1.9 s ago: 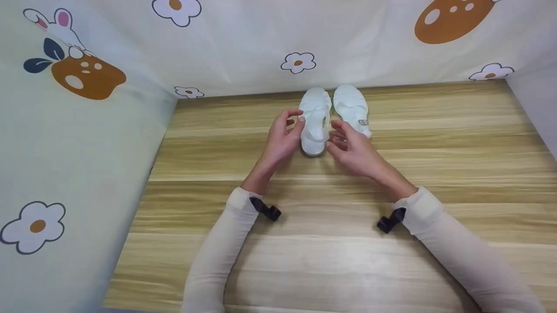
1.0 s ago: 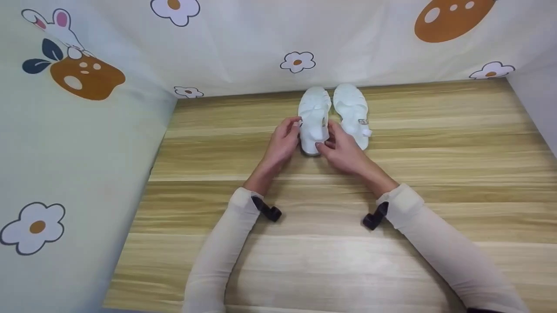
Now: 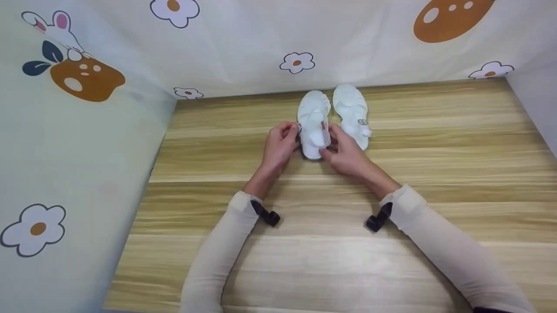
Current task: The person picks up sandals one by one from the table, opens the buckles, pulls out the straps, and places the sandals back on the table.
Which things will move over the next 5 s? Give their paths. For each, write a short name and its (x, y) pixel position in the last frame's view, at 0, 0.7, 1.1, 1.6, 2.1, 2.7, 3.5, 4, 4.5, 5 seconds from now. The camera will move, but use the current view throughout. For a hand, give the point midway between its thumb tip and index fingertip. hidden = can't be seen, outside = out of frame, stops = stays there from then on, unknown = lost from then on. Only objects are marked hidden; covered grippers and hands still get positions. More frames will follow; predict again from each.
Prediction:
white sandal: (314, 124) (316, 131) (320, 139) (325, 146) (324, 153) stops
left hand: (297, 129) (298, 137) (303, 145) (308, 154) (306, 159) (308, 162) (308, 163) (304, 163) (305, 162) (308, 166)
right hand: (317, 141) (317, 150) (322, 160) (328, 168) (328, 174) (340, 168) (312, 165) stops

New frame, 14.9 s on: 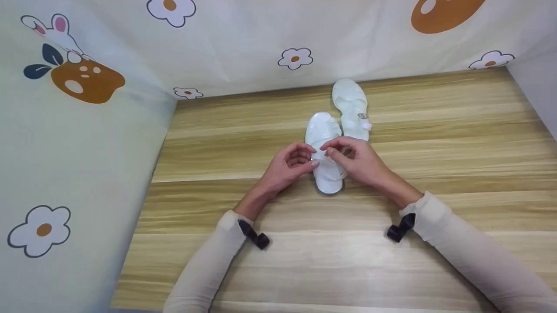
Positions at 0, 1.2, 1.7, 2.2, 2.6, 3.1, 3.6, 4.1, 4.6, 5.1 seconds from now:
white sandal: (325, 152) (325, 153) (325, 153) (325, 153) (325, 153) (324, 152) (319, 138) (315, 124) (315, 118) (315, 118)
left hand: (312, 160) (307, 155) (310, 158) (309, 156) (309, 156) (312, 157) (306, 146) (304, 132) (303, 124) (302, 120)
right hand: (322, 154) (331, 145) (341, 143) (339, 149) (334, 152) (333, 153) (324, 142) (314, 131) (312, 124) (312, 123)

